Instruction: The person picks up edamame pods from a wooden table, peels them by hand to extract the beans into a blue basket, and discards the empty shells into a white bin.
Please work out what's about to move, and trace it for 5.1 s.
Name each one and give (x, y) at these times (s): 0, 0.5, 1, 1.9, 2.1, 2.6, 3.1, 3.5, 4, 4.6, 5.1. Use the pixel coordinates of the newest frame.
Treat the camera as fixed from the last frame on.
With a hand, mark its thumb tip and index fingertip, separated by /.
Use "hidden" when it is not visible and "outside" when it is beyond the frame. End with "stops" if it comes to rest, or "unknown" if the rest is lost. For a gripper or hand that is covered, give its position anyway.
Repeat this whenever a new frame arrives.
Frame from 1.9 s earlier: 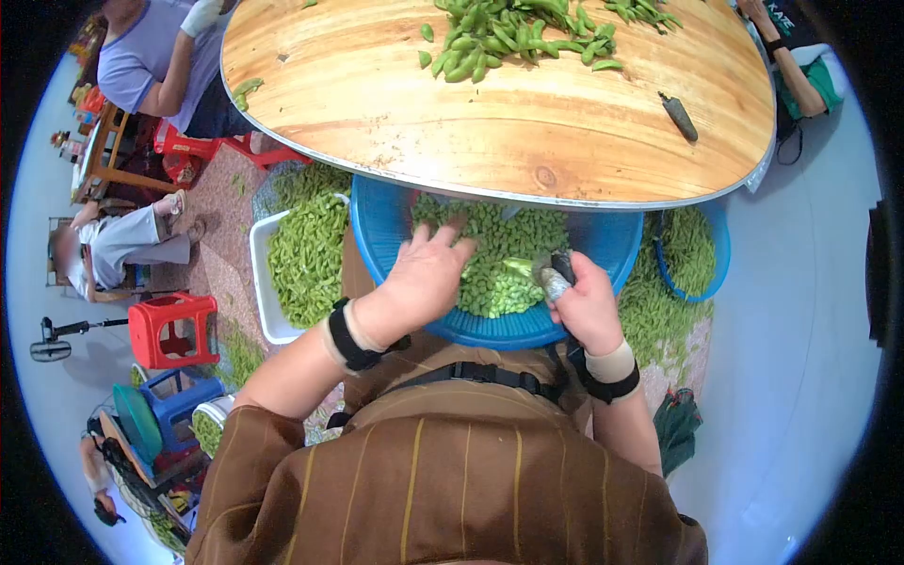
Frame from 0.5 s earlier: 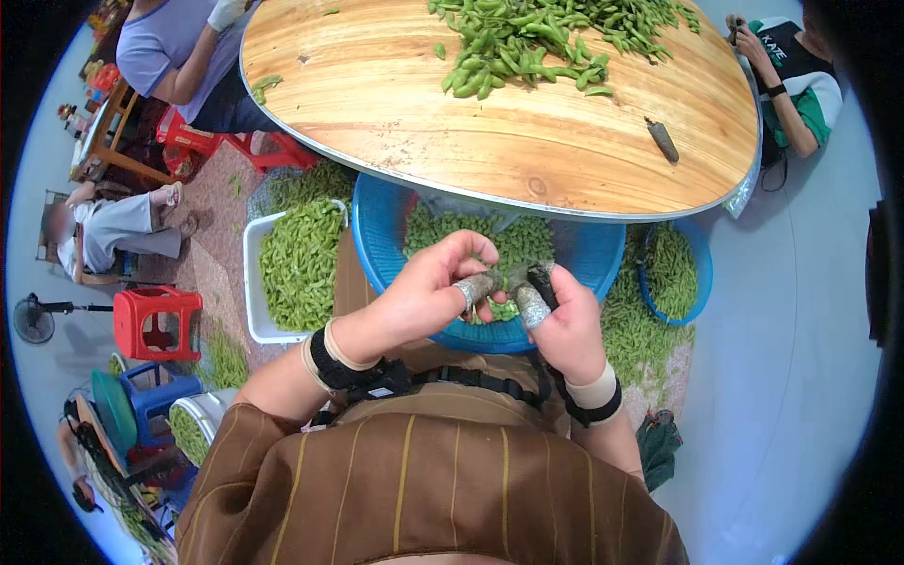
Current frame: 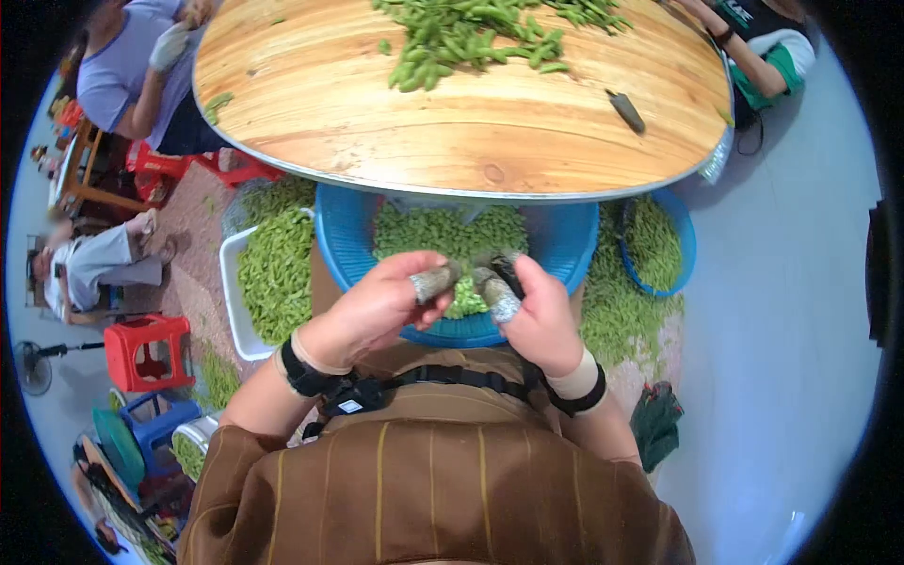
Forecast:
green edamame pod: (465, 268) (459, 271) (450, 285) hidden hidden hidden hidden hidden hidden hidden hidden
short green edamame pod: (384, 47) (384, 47) (384, 47) (384, 47) (384, 47) (351, 55) (343, 283) (443, 307) (437, 271) (434, 285) (438, 297)
left hand: (447, 267)/(453, 284) (439, 281)/(443, 273) (427, 270)/(439, 277) (316, 300)/(304, 294) (321, 153)/(320, 148) (341, 59)/(333, 60) (335, 301)/(333, 278) (429, 305)/(428, 307) (429, 283)/(436, 282) (406, 267)/(414, 301) (416, 294)/(417, 315)
right hand: (487, 287)/(487, 275) (478, 300)/(461, 278) (459, 304)/(450, 270) (475, 297)/(473, 285) (471, 298)/(478, 289) (489, 309)/(498, 302) (425, 310)/(428, 314) (456, 310)/(455, 307) (460, 300)/(442, 271) (453, 305)/(438, 271) (436, 315)/(442, 296)

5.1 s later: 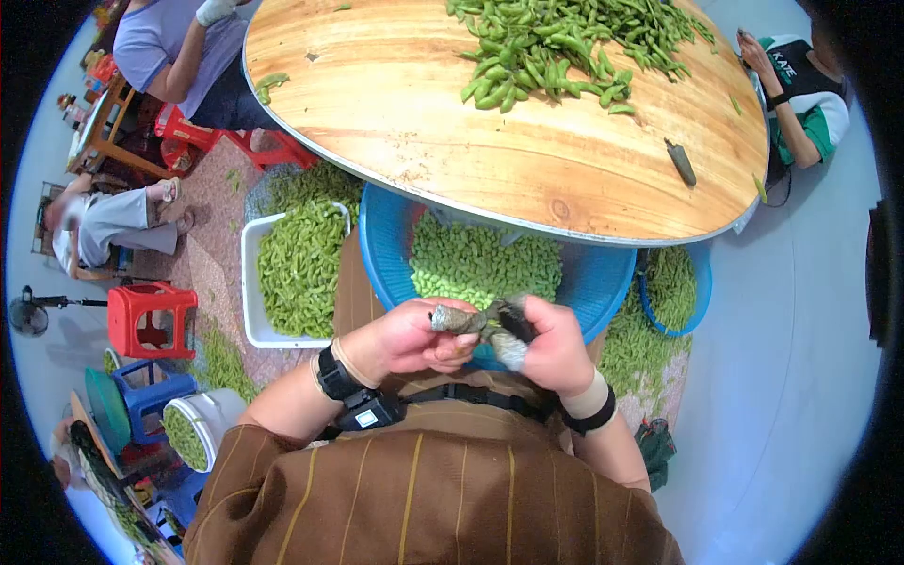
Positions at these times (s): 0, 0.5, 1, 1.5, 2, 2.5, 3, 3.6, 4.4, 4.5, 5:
green edamame pod: hidden hidden (509, 123) (518, 293) (511, 309) (511, 279) (512, 297) (502, 305) (488, 318) (480, 312) (499, 316)
left hand: (470, 318)/(468, 339) (437, 184)/(433, 180) (510, 109)/(500, 99) (503, 303)/(506, 287) (489, 319)/(502, 294) (504, 295)/(504, 290) (500, 314)/(501, 308) (494, 321)/(487, 315) (483, 321)/(492, 325) (475, 321)/(486, 320) (475, 328)/(502, 297)
right hand: (486, 341)/(493, 322) (511, 328)/(511, 316) (519, 338)/(522, 329) (545, 293)/(534, 296) (535, 298)/(536, 301) (534, 323)/(525, 297) (534, 330)/(517, 306) (517, 335)/(501, 309) (518, 308)/(531, 296) (528, 306)/(540, 290) (503, 335)/(506, 325)

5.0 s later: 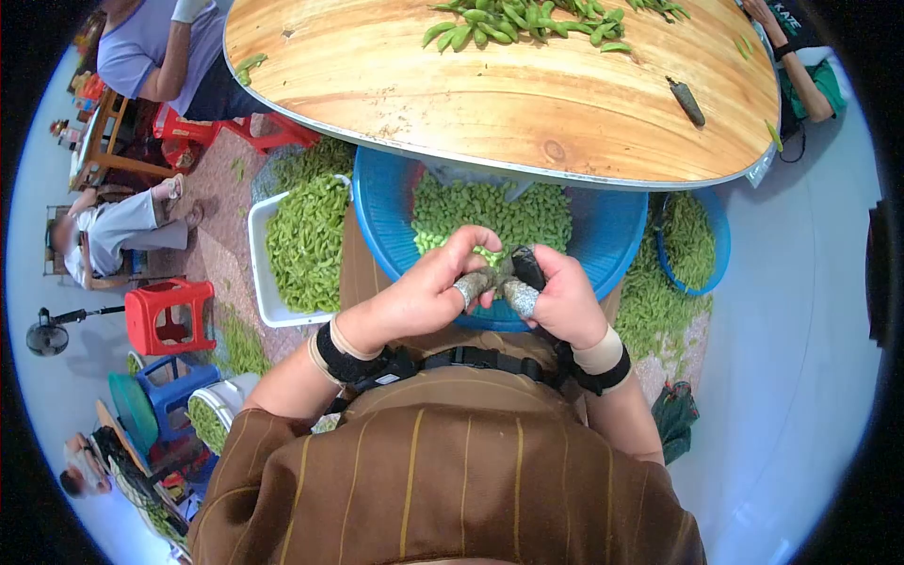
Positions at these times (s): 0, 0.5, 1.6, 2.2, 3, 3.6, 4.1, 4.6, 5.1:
green edamame pod: (497, 271) (472, 264) (495, 261) (492, 263) (488, 284) (477, 341) hidden hidden hidden
plump green edamame pod: (436, 31) (436, 31) (436, 31) (436, 31) (436, 31) (436, 31) (436, 31) (421, 35) (495, 281)
left hand: (472, 285)/(499, 250) (455, 235)/(480, 236) (479, 265)/(488, 258) (467, 279)/(475, 260) (485, 291)/(498, 276) (472, 320)/(496, 258) (343, 203)/(363, 172) (407, 48)/(403, 38) (482, 288)/(488, 277)
right hand: (503, 291)/(506, 281) (507, 269)/(502, 268) (515, 287)/(497, 257) (514, 288)/(493, 265) (515, 280)/(516, 255) (494, 300)/(498, 300) (510, 277)/(513, 269) (514, 295)/(516, 288) (520, 268)/(520, 271)

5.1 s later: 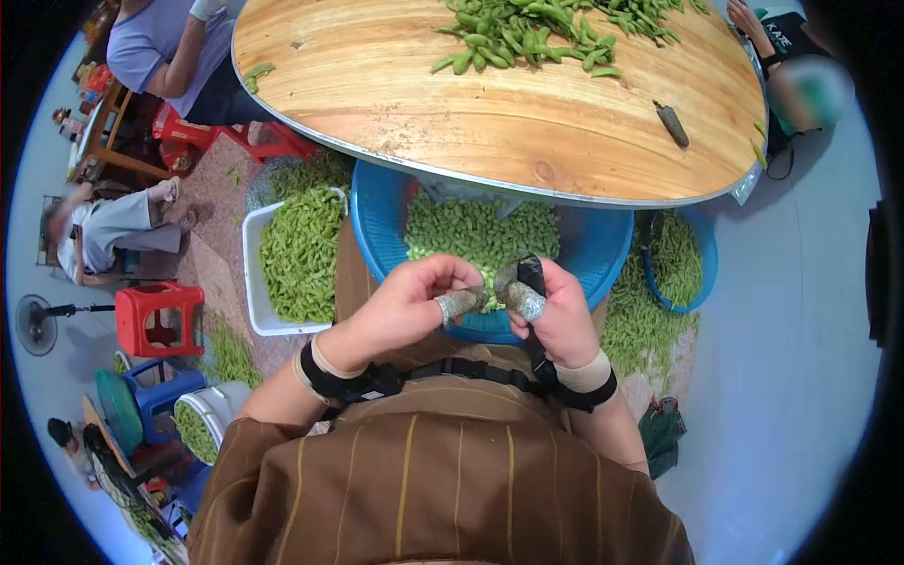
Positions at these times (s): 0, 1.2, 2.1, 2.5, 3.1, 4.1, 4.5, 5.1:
plump green edamame pod: (486, 292) (493, 263) (485, 255) hidden hidden hidden hidden hidden
green edamame pod: (462, 62) (462, 62) (462, 62) (462, 62) (463, 54) (505, 269) (504, 272) (492, 290)
left hand: (474, 298)/(479, 288) (467, 286)/(475, 271) (466, 261)/(470, 279) (332, 269)/(317, 264) (450, 51)/(448, 39) (493, 277)/(499, 278) (489, 273)/(495, 265) (469, 276)/(479, 299)
right hand: (510, 280)/(510, 283) (500, 302)/(489, 268) (502, 299)/(495, 276) (501, 276)/(495, 270) (509, 303)/(501, 289) (523, 311)/(509, 272) (519, 301)/(506, 263) (496, 298)/(490, 286)

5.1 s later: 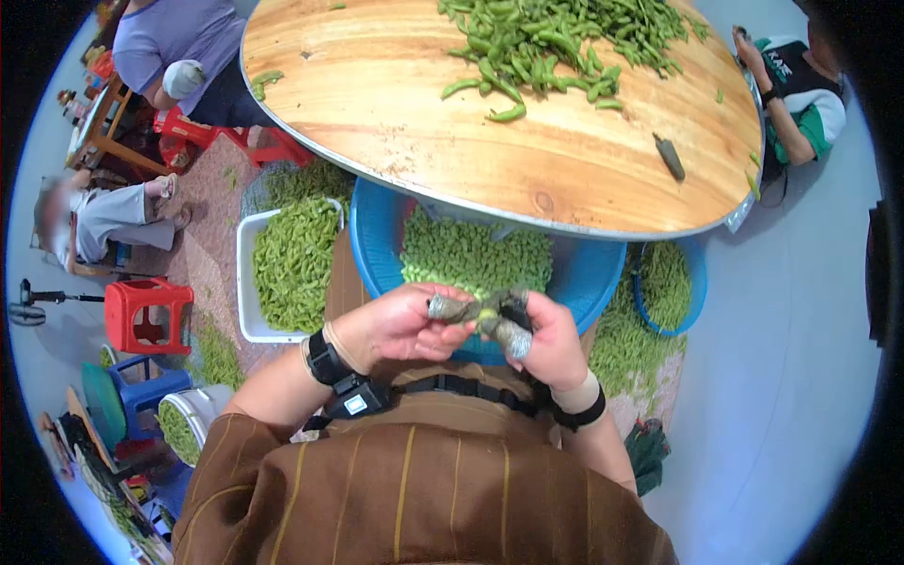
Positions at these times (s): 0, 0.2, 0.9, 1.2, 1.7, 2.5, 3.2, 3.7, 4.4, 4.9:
slender green edamame pod: (459, 86) (459, 86) (463, 82) (476, 179) (499, 294) (490, 293) (485, 289) (472, 306) (361, 299) hidden
left hand: (466, 300)/(475, 324) (467, 317)/(471, 325) (443, 89)/(446, 78) (460, 194)/(468, 195) (472, 311)/(488, 296) (472, 299)/(479, 290) (454, 310)/(470, 288) (469, 308)/(480, 309) (360, 296)/(380, 283) (487, 121)/(498, 113)
right hand: (492, 323)/(486, 311) (481, 338)/(489, 316) (497, 333)/(500, 317) (507, 317)/(503, 286) (516, 324)/(503, 294) (507, 323)/(493, 292) (494, 314)/(481, 294) (502, 314)/(497, 289) (503, 318)/(510, 304) (506, 328)/(515, 321)

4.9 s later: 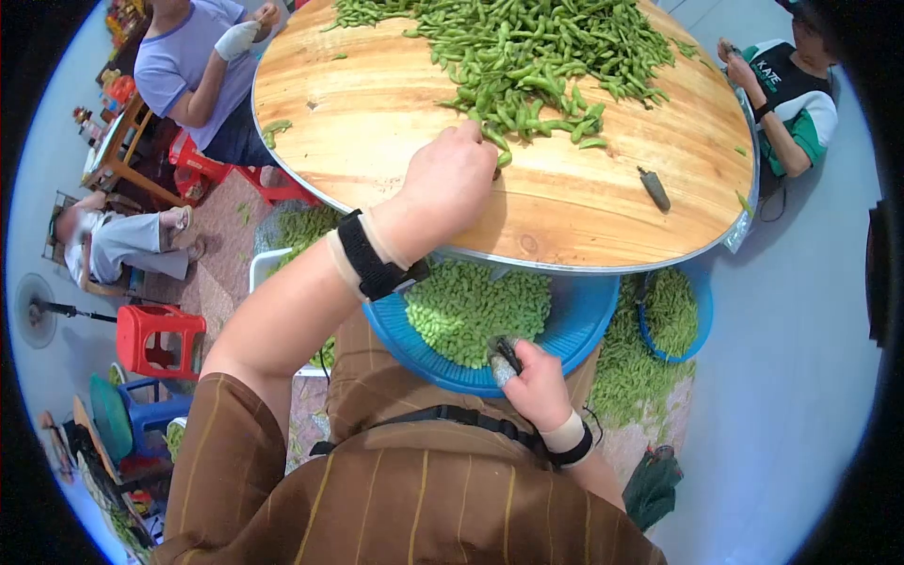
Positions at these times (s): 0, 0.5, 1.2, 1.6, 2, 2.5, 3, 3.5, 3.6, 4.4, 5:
green edamame pod: hidden hidden hidden (365, 308) (456, 353) (464, 346) (483, 365) (473, 369) (464, 366) (462, 380) (453, 359)
left hand: (474, 171)/(484, 162) (258, 241)/(256, 235) (451, 208)/(446, 211) (334, 331)/(349, 319) (444, 360)/(452, 355) (443, 349)/(455, 339) (469, 367)/(469, 364) (460, 363)/(464, 368) (450, 349)/(462, 369) (452, 388)/(458, 378) (448, 359)/(449, 362)
right hand: (499, 361)/(507, 355) (490, 365)/(487, 350) (478, 375)/(485, 373) (450, 358)/(440, 356) (463, 348)/(462, 349) (481, 376)/(465, 348) (494, 385)/(481, 367) (486, 378)/(470, 363) (485, 380)/(467, 358) (478, 385)/(485, 367) (491, 355)/(502, 341)

